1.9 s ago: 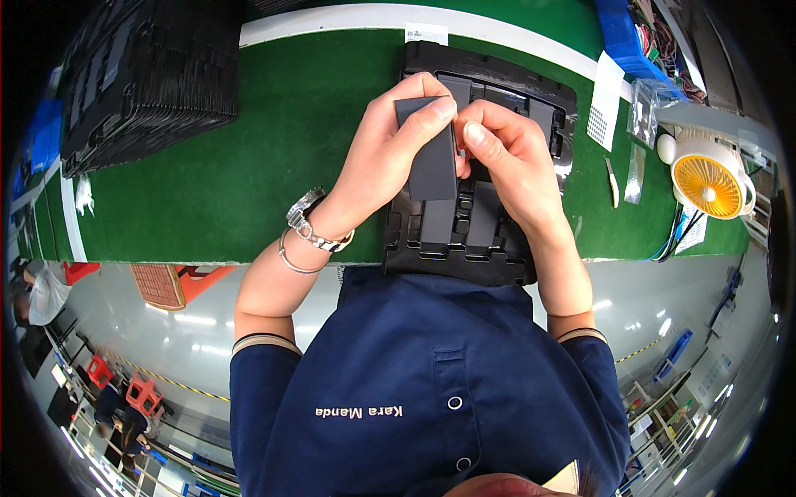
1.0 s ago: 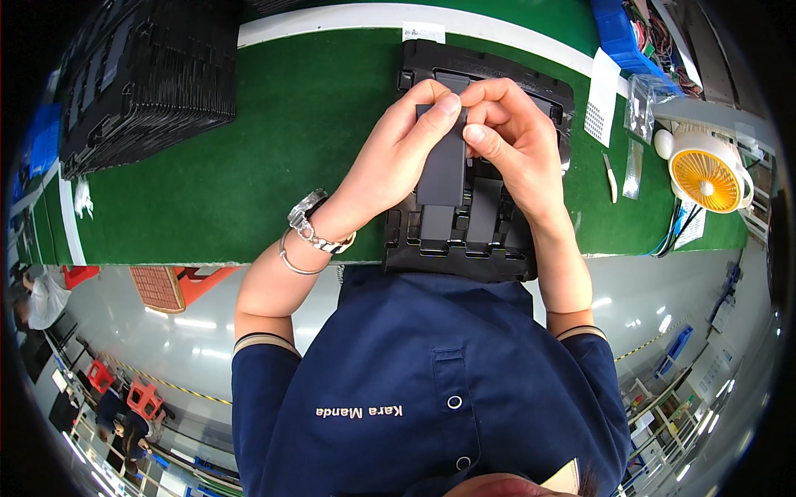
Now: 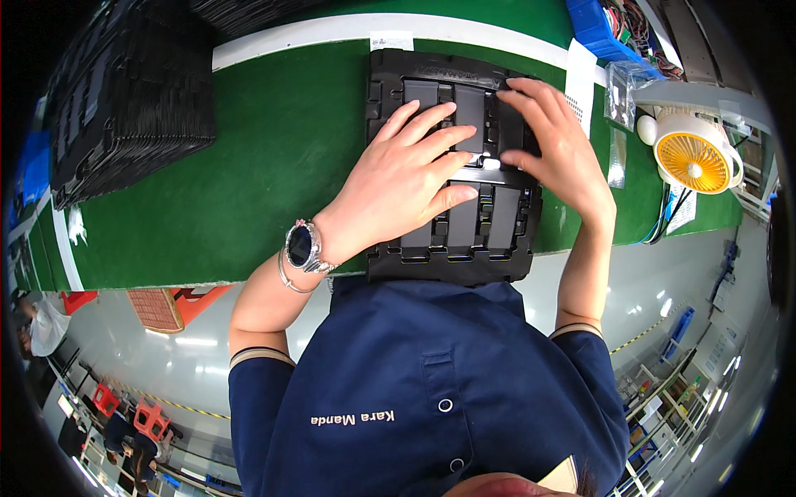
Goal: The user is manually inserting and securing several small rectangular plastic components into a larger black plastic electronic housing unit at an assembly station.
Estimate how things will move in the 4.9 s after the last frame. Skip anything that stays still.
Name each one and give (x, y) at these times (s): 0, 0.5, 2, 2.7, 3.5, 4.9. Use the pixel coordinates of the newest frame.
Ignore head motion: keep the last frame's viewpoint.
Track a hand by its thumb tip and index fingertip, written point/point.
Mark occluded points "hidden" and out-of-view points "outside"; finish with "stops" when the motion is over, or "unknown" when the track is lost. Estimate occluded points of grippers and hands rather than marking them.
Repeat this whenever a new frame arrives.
dark gray rectangular battery pack: (511, 124) (444, 126) (385, 154) (388, 157) (409, 168) (510, 126)
left hand: (465, 193)/(462, 159) (405, 118)/(467, 152) (415, 120)/(400, 133) (419, 124)/(412, 132) (441, 122)/(441, 139) (392, 97)/(418, 96)
right hand: (514, 149)/(510, 96) (493, 155)/(479, 136) (432, 136)/(428, 152) (428, 144)/(427, 159) (442, 151)/(436, 154) (517, 156)/(523, 104)

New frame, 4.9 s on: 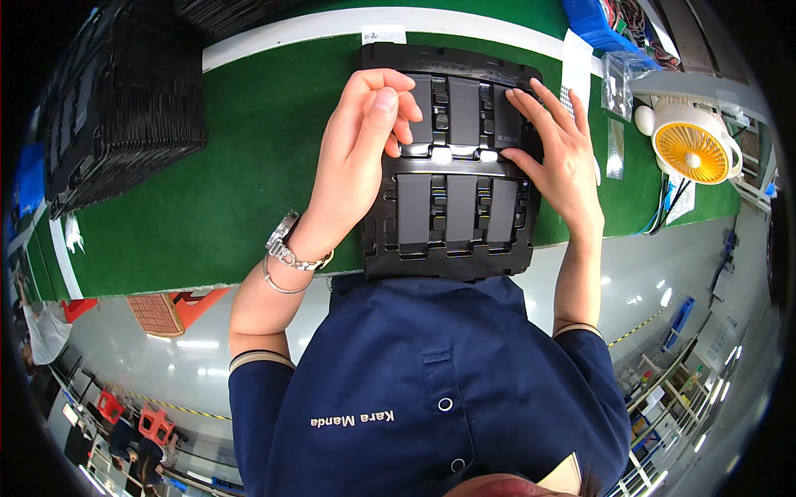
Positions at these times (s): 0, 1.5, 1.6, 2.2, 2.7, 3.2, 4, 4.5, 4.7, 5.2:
dark gray rectangular battery pack: (413, 209) (413, 209) (413, 209) (409, 213) (394, 151) (395, 160) (408, 174) (400, 161) stops
left hand: (385, 92)/(412, 90) (397, 96)/(416, 97) (399, 96)/(417, 97) (400, 97)/(419, 122) (398, 92)/(424, 132) (425, 129)/(404, 144) (432, 147)/(405, 155) (425, 135)/(403, 143) (427, 131)/(404, 143) (421, 132)/(402, 143)
right hand: (515, 149)/(519, 96) (529, 142)/(534, 124) (537, 141)/(542, 123) (426, 240)/(423, 205) (453, 188)/(426, 162) (440, 155)/(436, 149) (443, 175)/(446, 169) (436, 159)/(437, 158) (434, 159)/(436, 157) (431, 153)/(435, 150)

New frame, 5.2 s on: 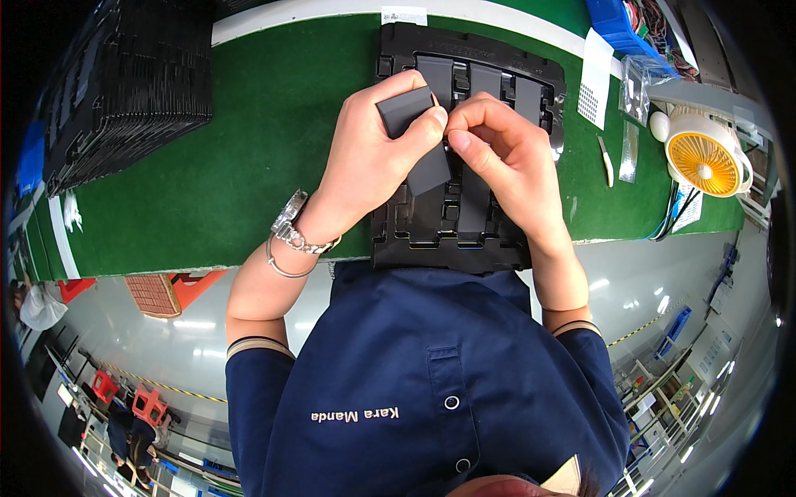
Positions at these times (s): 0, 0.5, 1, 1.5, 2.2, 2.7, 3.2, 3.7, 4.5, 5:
dark gray rectangular battery pack: (415, 140) (415, 140) (420, 144) (433, 157) (447, 176) (423, 209) stops
dark gray rectangular battery pack: (473, 203) (473, 203) (473, 203) (473, 203) (473, 203) (473, 203) (477, 192) (419, 136) (424, 142) (417, 136)
left hand: (441, 116)/(420, 126) (442, 115)/(429, 126) (451, 119)/(438, 130) (462, 109)/(453, 128) (467, 123)/(449, 122) (403, 59)/(424, 76) (459, 104)/(463, 148) (442, 99)/(449, 122) (454, 121)/(425, 134) (446, 110)/(422, 126)
right hand: (450, 138)/(453, 136) (455, 125)/(447, 136) (452, 133)/(445, 149) (456, 135)/(455, 158) (469, 141)/(461, 107) (462, 173)/(453, 153) (500, 192)/(507, 183) (484, 161)/(485, 136) (465, 148)/(466, 144) (456, 140)/(465, 135)

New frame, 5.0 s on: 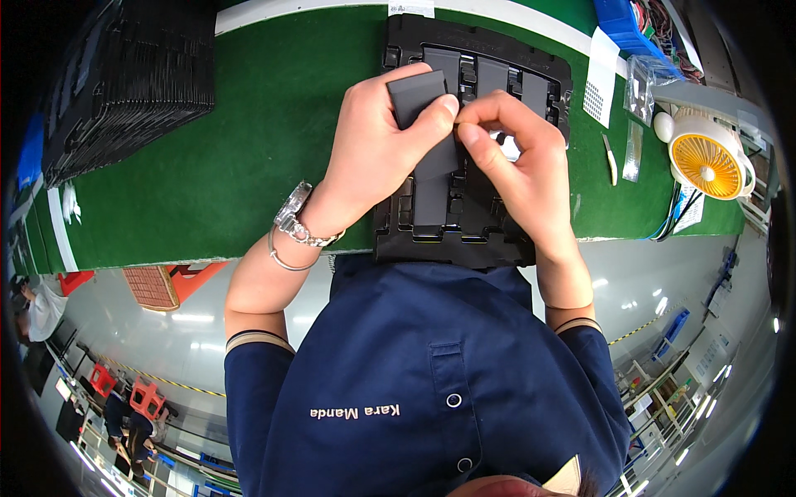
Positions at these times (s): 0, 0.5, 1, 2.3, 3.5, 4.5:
dark gray rectangular battery pack: (425, 125) (428, 126) (429, 127) (458, 173) (483, 199) (483, 199)
dark gray rectangular battery pack: (513, 221) (513, 221) (513, 221) (513, 221) (521, 199) (429, 128)
left hand: (453, 101)/(428, 117) (453, 104)/(427, 120) (455, 104)/(435, 121) (484, 126)/(462, 124) (484, 127)/(478, 156) (462, 102)/(436, 121)
right hand: (463, 132)/(472, 128) (460, 129)/(462, 128) (465, 119)/(455, 133) (480, 138)/(475, 113) (527, 226)/(529, 173) (475, 136)/(469, 130)

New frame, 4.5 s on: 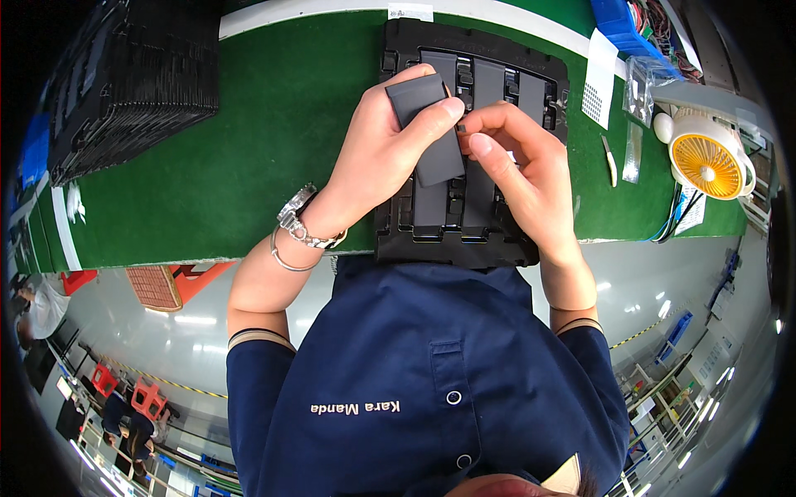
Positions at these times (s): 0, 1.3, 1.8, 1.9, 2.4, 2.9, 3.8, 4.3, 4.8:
dark gray rectangular battery pack: (427, 130) (425, 134) (427, 142) (427, 142) (429, 136) (430, 132) (444, 145) (461, 164) (513, 195)
left hand: (459, 105)/(435, 124) (454, 115)/(430, 127) (456, 126)/(443, 134) (460, 125)/(445, 133) (458, 114)/(446, 127) (437, 82)/(448, 120) (460, 106)/(442, 130) (471, 120)/(454, 140) (394, 63)/(422, 89)
right hand: (473, 138)/(467, 132) (460, 131)/(455, 140) (463, 136)/(456, 149) (462, 136)/(456, 149) (465, 131)/(458, 144) (484, 117)/(461, 137) (464, 125)/(465, 141) (478, 150)/(473, 114) (530, 229)/(535, 215)

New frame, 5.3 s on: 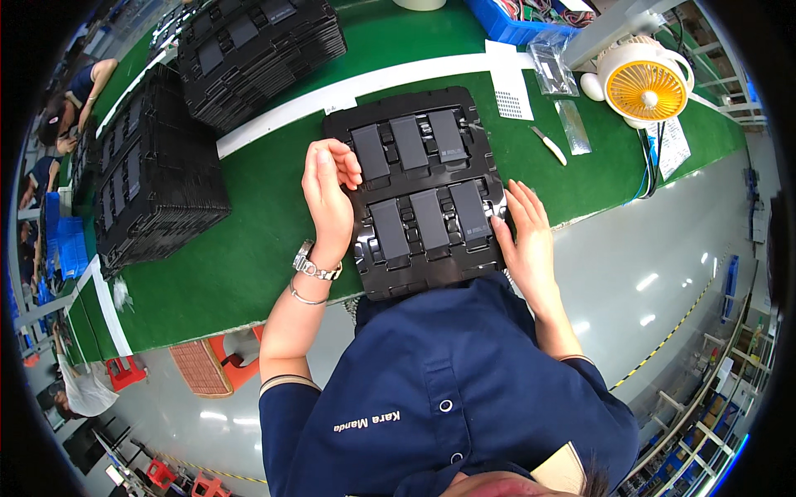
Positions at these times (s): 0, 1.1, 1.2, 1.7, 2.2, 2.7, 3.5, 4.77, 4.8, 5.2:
dark gray rectangular battery pack: (408, 143) outside (252, 2) (265, 19) hidden hidden hidden hidden hidden hidden
dark gray rectangular battery pack: (448, 137) outside outside (298, 0) hidden hidden hidden hidden hidden hidden
dark gray rectangular battery pack: (389, 229) (198, 5) (187, 11) (205, 20) hidden hidden hidden hidden hidden hidden
dark gray rectangular battery pack: (429, 220) outside outside outside hidden hidden hidden hidden hidden hidden
dark gray rectangular battery pack: (470, 211) outside outside outside hidden hidden hidden hidden hidden hidden
black plastic tray: (414, 184) outside outside (246, 11) hidden hidden hidden hidden hidden hidden
dark gray rectangular battery pack: hidden (363, 155) (363, 155) (363, 155) (369, 159) (333, 171) (350, 186) stops
left hand: (320, 149)/(347, 152) (261, 148)/(276, 141) (273, 142)/(285, 136) (296, 142)/(308, 135) (308, 144)/(326, 142) (335, 148)/(354, 158) (364, 161)/(355, 175) (365, 166)/(359, 180) (365, 166)/(360, 180) (360, 160)/(360, 171)
right hand: (498, 219)/(512, 191) outside outside outside (388, 178)/(366, 137) (374, 199)/(355, 184) (379, 179)/(379, 178) (374, 178)/(378, 182) (374, 178)/(377, 184) (371, 167)/(373, 179)

